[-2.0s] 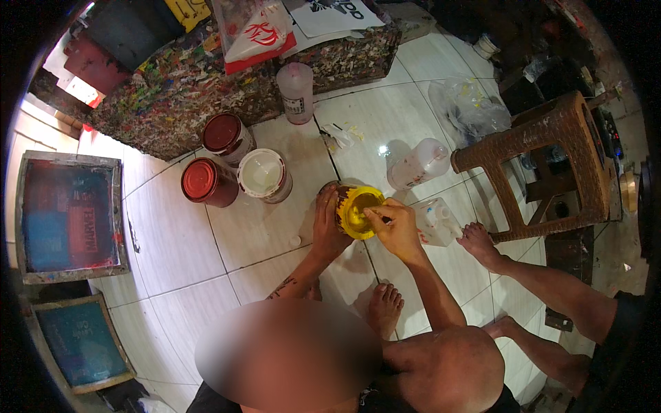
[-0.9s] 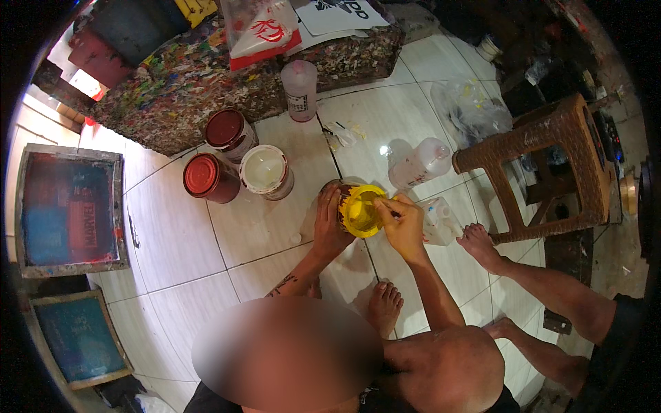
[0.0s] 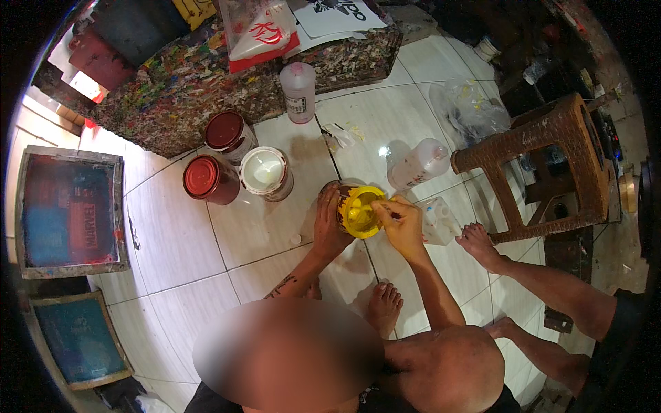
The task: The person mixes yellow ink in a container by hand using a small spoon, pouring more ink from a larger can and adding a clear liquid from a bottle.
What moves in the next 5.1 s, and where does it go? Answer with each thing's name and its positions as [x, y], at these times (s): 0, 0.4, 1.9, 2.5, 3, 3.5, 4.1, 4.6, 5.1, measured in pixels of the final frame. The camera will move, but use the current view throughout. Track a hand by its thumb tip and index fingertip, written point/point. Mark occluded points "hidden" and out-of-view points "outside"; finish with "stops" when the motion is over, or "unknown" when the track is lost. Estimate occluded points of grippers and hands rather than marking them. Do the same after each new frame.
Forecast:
yellow ink can: [362, 210] [360, 209] [360, 211] [359, 207] [358, 199] [349, 196] [355, 197] [342, 191] [345, 190]
small ink-covered spoon: [365, 209] [363, 214] [364, 212] [371, 202] [372, 210] [379, 202] [376, 206] [370, 200] [369, 196]
left hand: [361, 221]/[341, 191] [361, 222]/[339, 190] [360, 222]/[339, 191] [363, 220]/[337, 183] [359, 214]/[340, 183] [357, 207]/[330, 175] [360, 210]/[334, 178] [355, 206]/[317, 172] [356, 202]/[318, 168]
right hand: [374, 209]/[374, 205] [373, 210]/[373, 205] [375, 209]/[373, 206] [379, 221]/[378, 207] [385, 217]/[381, 215] [413, 228]/[414, 218] [380, 216]/[380, 208] [393, 214]/[391, 208] [390, 214]/[390, 201]

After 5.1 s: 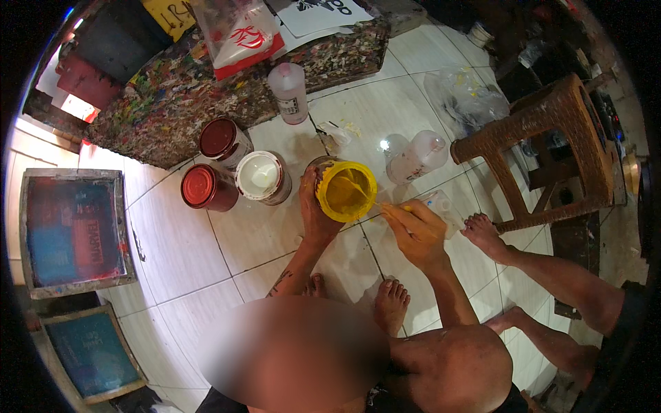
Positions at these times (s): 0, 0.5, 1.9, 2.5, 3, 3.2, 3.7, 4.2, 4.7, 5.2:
yellow ink can: [344, 190] [347, 194] [346, 188] [347, 193] outside hidden hidden hidden hidden hidden
small ink-covered spoon: [367, 196] [362, 204] [380, 182] [368, 197] hidden hidden hidden hidden hidden hidden
right hand: [389, 213]/[388, 201] [370, 215]/[369, 204] [415, 206]/[412, 198] [379, 208]/[378, 189] outside outside [312, 159]/[316, 145] [312, 184]/[306, 156] [285, 204]/[279, 152] unknown

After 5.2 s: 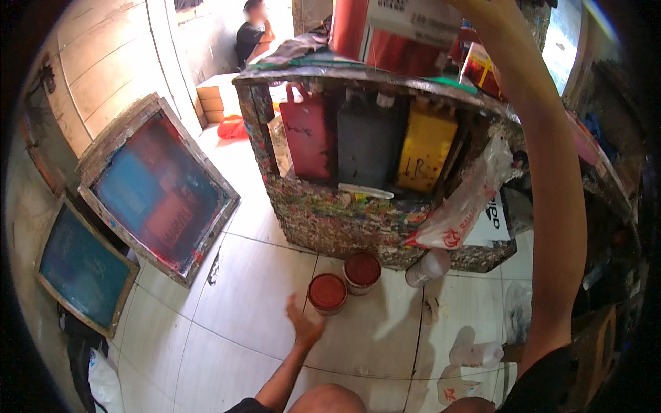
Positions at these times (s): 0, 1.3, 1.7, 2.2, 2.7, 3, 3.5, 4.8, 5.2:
clear plastic jug with red lettering: [458, 391] [458, 391] [458, 391] [458, 391] [458, 391] [458, 391] [458, 391] [463, 402] [433, 385]
open white ink can: [411, 29] [395, 40] hidden hidden hidden hidden hidden hidden hidden
can with bright red lid: [327, 293] [327, 293] [327, 293] [321, 297] [310, 266] stops
can with dark red lid: [362, 273] [362, 273] [359, 274] [356, 275] [348, 273] stops
small white cap: [358, 374] [358, 374] [358, 374] [358, 374] [358, 374] [360, 361] [362, 339] [477, 386] [446, 375]
small dark rag: hidden [234, 87] [317, 168] [372, 299] [425, 305] [413, 310] [415, 310] [468, 411] [457, 398]
left hand: [321, 312]/[295, 293] [264, 73]/[245, 77] [259, 162]/[297, 142] [330, 318]/[303, 304] [344, 343]/[330, 326] [356, 382]/[361, 372] [365, 339]/[364, 338] [467, 391]/[477, 382] [438, 373]/[456, 345]
right hand: [422, 10]/outside [368, 33]/[417, 37] [310, 198]/[311, 131] [358, 297]/[368, 289] [417, 309]/[433, 299] [415, 314]/[421, 309] [414, 316]/[419, 309] [452, 410]/[472, 398] [438, 402]/[458, 377]

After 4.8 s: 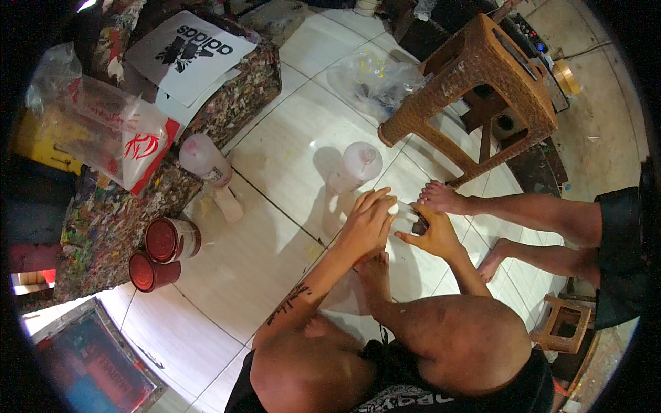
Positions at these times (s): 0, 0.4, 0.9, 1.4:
clear plastic jug with red lettering: [403, 219] [346, 244] [277, 236] [265, 120]
small white cap: [393, 208] [331, 242] [261, 241] [239, 101]
small dark rag: [419, 224] [383, 240] [308, 227] [282, 101]
left hand: [392, 214]/[390, 197] [321, 247]/[305, 201] [261, 247]/[259, 222] [336, 216]/[302, 190]
right hand: [400, 238]/[409, 207] [366, 263]/[359, 219] [300, 256]/[288, 213] [280, 120]/[282, 93]

